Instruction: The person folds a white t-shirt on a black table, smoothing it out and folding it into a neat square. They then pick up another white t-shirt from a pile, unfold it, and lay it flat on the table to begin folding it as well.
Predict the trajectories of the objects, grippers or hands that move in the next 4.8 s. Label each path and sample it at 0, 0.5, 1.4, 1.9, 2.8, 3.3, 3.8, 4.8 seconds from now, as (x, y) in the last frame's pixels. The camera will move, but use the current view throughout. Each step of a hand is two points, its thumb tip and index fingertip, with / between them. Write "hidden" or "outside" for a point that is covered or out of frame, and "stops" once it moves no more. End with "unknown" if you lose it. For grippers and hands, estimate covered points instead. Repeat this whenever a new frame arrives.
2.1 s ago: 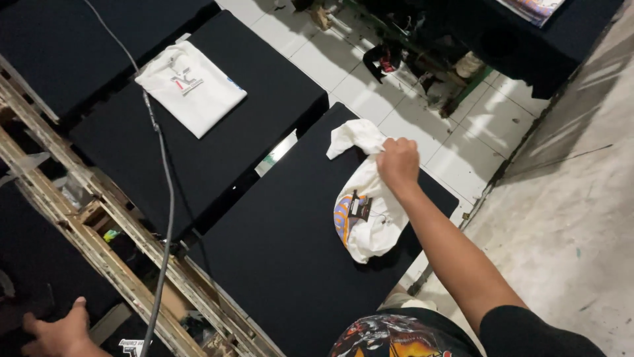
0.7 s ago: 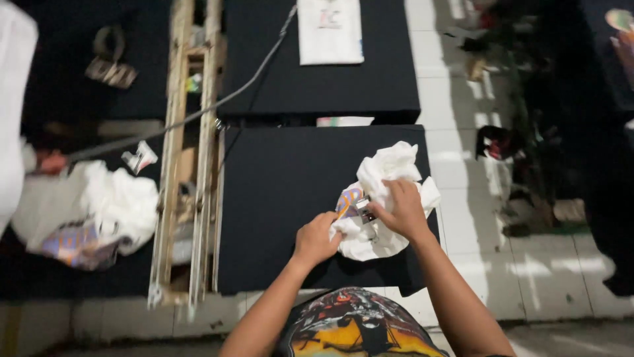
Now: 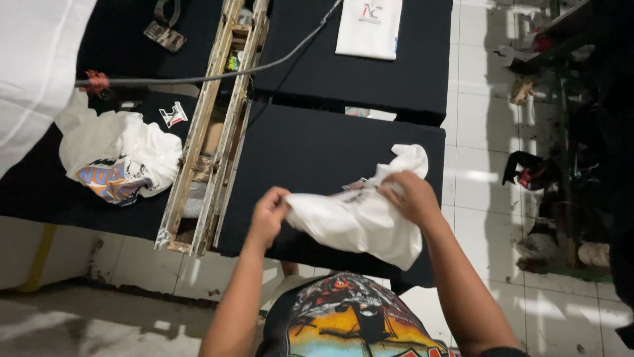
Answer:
white t-shirt with colorful print: (365, 216) (348, 205) (347, 203) (355, 201) (358, 208) (418, 264) (410, 212) (384, 202)
left hand: (288, 200)/(292, 197) (302, 211)/(281, 192) (284, 192)/(279, 190) (298, 184)/(297, 180) (334, 207)/(323, 206) (367, 270)/(367, 269) (362, 251)/(354, 260) (338, 250)/(332, 247)
right hand: (380, 189)/(383, 183) (346, 235)/(344, 200) (363, 181)/(359, 184) (394, 183)/(387, 163) (380, 214)/(380, 190) (444, 230)/(429, 213) (415, 157)/(416, 142) (363, 140)/(356, 138)

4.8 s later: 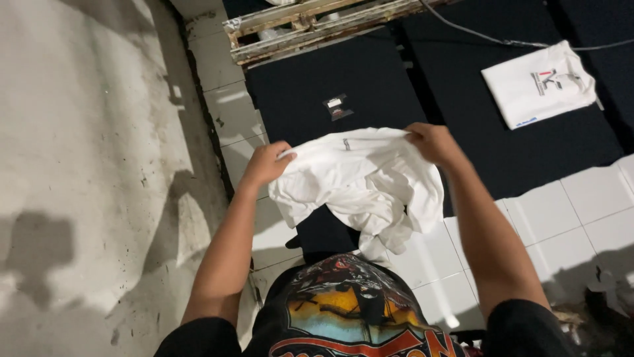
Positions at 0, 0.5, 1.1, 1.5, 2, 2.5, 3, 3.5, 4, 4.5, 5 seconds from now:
white t-shirt with colorful print: (359, 183) (357, 160) (356, 150) (350, 139) (357, 150) (357, 168) (355, 162) (366, 168) (353, 139) (341, 128) (342, 119)
left hand: (294, 158)/(294, 154) (281, 121)/(278, 115) (276, 100)/(274, 94) (271, 92)/(271, 92) (293, 161)/(285, 157) (313, 166)/(315, 163) (299, 154)/(293, 148) (303, 186)/(303, 185) (283, 99)/(283, 97) (267, 64)/(265, 67) (267, 62)/(257, 65)
right hand: (406, 137)/(405, 131) (410, 102)/(410, 92) (391, 84)/(391, 67) (384, 60)/(387, 55) (414, 129)/(411, 117) (395, 153)/(393, 145) (408, 120)/(408, 115) (437, 146)/(427, 140) (385, 67)/(384, 66) (363, 38)/(365, 37) (361, 30)/(369, 28)

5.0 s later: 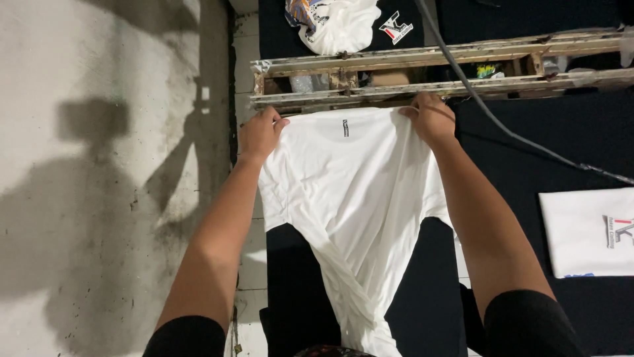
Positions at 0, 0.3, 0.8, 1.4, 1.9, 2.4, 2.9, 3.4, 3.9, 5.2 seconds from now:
white t-shirt with colorful print: (355, 203) (355, 204) (355, 203) (354, 205) (355, 221) (357, 236) (362, 252) stops
left hand: (286, 122)/(276, 122) (285, 123)/(277, 121) (278, 133)/(267, 133) (338, 279)/(354, 257) (309, 297)/(315, 294) (291, 349)/(310, 318) (290, 346)/(293, 343) (254, 340)/(250, 344) outside/(257, 354) (269, 345)/(264, 339)
right hand: (403, 110)/(414, 108) (410, 109)/(423, 109) (413, 128)/(430, 115) (400, 236)/(423, 238) (431, 270)/(430, 279) (428, 308)/(459, 289) (448, 316)/(450, 295) (452, 356)/(448, 327) outside outside

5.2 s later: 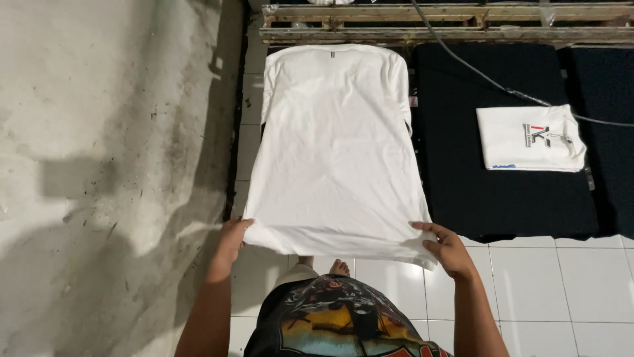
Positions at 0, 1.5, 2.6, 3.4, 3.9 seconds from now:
white t-shirt with colorful print: (337, 154) (335, 142) (339, 143) (340, 144) (339, 137)
left hand: (253, 220)/(249, 223) (253, 105)/(252, 102) (264, 50)/(260, 55) (308, 53)/(302, 50) (303, 42)/(295, 46)
right hand: (426, 242)/(419, 224) (406, 120)/(410, 109) (412, 52)/(413, 48) (365, 54)/(372, 49) (362, 44)/(372, 42)

